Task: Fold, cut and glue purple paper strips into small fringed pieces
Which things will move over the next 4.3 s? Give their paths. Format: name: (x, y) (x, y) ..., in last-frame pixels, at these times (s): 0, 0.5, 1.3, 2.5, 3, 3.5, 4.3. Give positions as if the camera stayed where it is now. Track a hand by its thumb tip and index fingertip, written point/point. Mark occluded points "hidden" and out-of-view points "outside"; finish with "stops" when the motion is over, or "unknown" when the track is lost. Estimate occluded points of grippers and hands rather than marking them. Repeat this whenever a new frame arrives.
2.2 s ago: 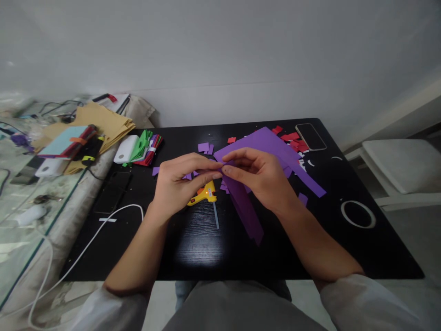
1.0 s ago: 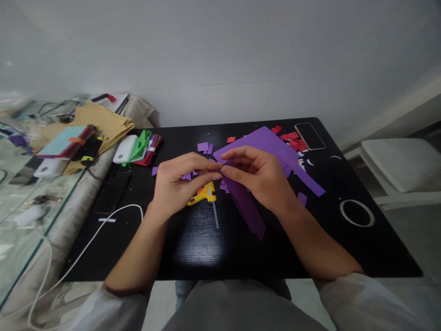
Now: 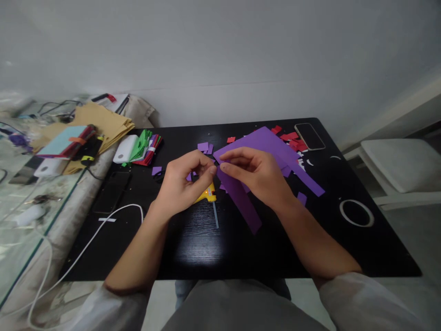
long folded purple paper strip: (239, 197) (236, 195) (235, 196) (229, 185) (227, 183) (221, 177) (211, 167)
left hand: (215, 168)/(211, 175) (213, 168)/(210, 175) (221, 164)/(218, 167) (205, 152)/(203, 157) (199, 149)/(198, 154) (219, 159)/(210, 167) (213, 157)/(208, 170)
right hand: (217, 167)/(219, 160) (219, 165)/(221, 164) (211, 173)/(213, 179) stops

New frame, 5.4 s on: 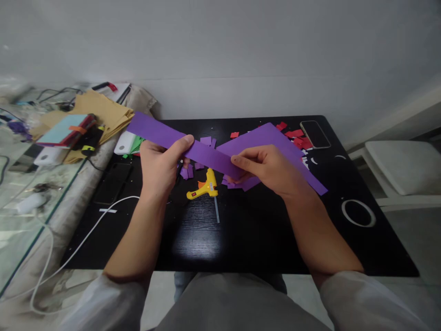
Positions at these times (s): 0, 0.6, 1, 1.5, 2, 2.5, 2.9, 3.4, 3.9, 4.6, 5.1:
long folded purple paper strip: (189, 148) (212, 162) (213, 167) (228, 175) (228, 173) (227, 170) (226, 171) (219, 168) (206, 155) (205, 161) (223, 173)
left hand: (192, 137)/(187, 151) (215, 148)/(211, 159) (196, 137)/(191, 149) (220, 150)/(214, 165) (225, 154)/(210, 170) (222, 151)/(208, 169) (227, 155)/(222, 157) (218, 147)/(214, 155) (211, 143)/(207, 148) (180, 126)/(172, 137) (215, 145)/(210, 152)
right hand: (226, 159)/(228, 168) (218, 167)/(218, 172) (219, 172)/(219, 178) (218, 161)/(218, 166) (222, 157)/(221, 165) (220, 157)/(219, 164) (219, 160)/(219, 165) (215, 162)/(216, 168) (218, 161)/(219, 168) (218, 165)/(219, 173) (218, 161)/(216, 167)

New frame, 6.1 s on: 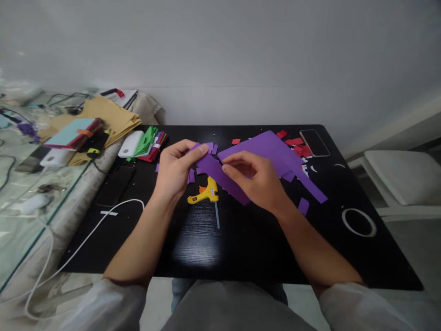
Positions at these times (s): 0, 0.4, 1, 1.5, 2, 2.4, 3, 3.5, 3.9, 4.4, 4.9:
long folded purple paper strip: (218, 173) (225, 177) (212, 169) (210, 170) (219, 174) (189, 158) (204, 162) (213, 164) (215, 168) (221, 167) (226, 157)
left hand: (207, 146)/(201, 152) (226, 161)/(221, 162) (205, 148)/(196, 153) (207, 153)/(199, 156) (217, 157)/(210, 160) (178, 137)/(169, 142) (195, 142)/(188, 148) (222, 156)/(219, 157) (226, 162)/(221, 160) (187, 139)/(184, 142) (210, 146)/(207, 150)
right hand: (223, 166)/(224, 165) (223, 168)/(225, 171) (224, 172)/(228, 174) (224, 174)/(226, 172) (223, 173)/(226, 174) (227, 178)/(228, 180) (230, 163)/(231, 162) (225, 167)/(224, 172) (226, 169)/(226, 176) (231, 169)/(234, 176) (231, 160)/(231, 160)

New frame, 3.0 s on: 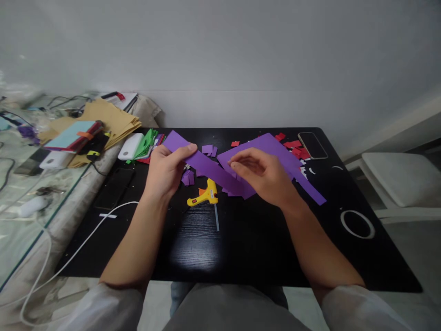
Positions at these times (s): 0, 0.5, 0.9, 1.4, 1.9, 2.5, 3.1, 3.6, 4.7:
long folded purple paper strip: (204, 165) (213, 166) (215, 170) (221, 170) (225, 159) (226, 171) (230, 175) (227, 174) (225, 185)
left hand: (196, 145)/(188, 151) (222, 159)/(219, 159) (226, 164)/(221, 163) (187, 141)/(184, 144) (210, 148)/(207, 153) (231, 173)/(221, 162) (229, 165)/(225, 164) (231, 162)/(227, 167) (235, 174)/(233, 169)
right hand: (230, 166)/(231, 164) (224, 169)/(224, 174) (226, 171)/(226, 178) (231, 171)/(233, 178) (230, 163)/(231, 162) (230, 162)/(234, 157) (237, 154)/(240, 158) (238, 153)/(247, 154) (231, 166)/(242, 158)

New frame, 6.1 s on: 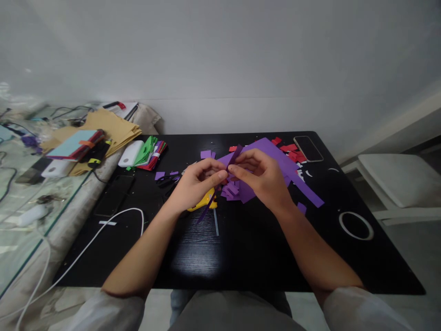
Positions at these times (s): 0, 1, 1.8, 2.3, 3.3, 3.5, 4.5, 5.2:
long folded purple paper strip: (220, 184) (218, 183) (218, 180) (216, 181) (212, 182) (210, 195) (201, 204) (201, 203)
left hand: (232, 174)/(227, 173) (229, 172)/(226, 174) (233, 174)/(228, 170) (234, 178)/(229, 174) (230, 174)/(226, 176) (228, 173)/(225, 175) (227, 174)/(221, 182) (228, 177)/(222, 182)
right hand: (225, 170)/(237, 163) (224, 173)/(237, 163) (226, 169)/(238, 152) (229, 165)/(237, 156) (226, 169)/(229, 172) (226, 170)/(229, 173) (225, 180)/(226, 172) (227, 180)/(227, 176)

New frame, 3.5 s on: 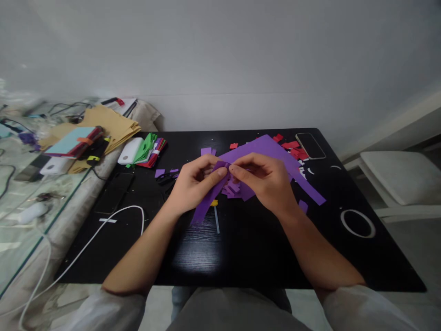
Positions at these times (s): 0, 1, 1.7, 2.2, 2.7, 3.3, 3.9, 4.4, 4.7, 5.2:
long folded purple paper strip: (211, 192) (202, 202) (202, 201) (202, 201) (201, 202) (199, 202) (201, 201) (201, 204) stops
left hand: (230, 170)/(226, 173) (228, 172)/(223, 179) (230, 174)/(223, 179) (229, 175)/(224, 180) (229, 174)/(224, 178) (231, 175)/(225, 179) (231, 178)/(223, 182) (230, 173)/(227, 176) (231, 173)/(225, 177) (228, 171)/(222, 172)
right hand: (227, 167)/(230, 170) (226, 177)/(228, 169) (228, 177)/(229, 173) (227, 179)/(229, 175) (231, 175)/(230, 174) (230, 173)/(231, 177) (233, 168)/(234, 173) (230, 171)/(230, 175) (230, 171)/(231, 177) (229, 172)/(230, 180)

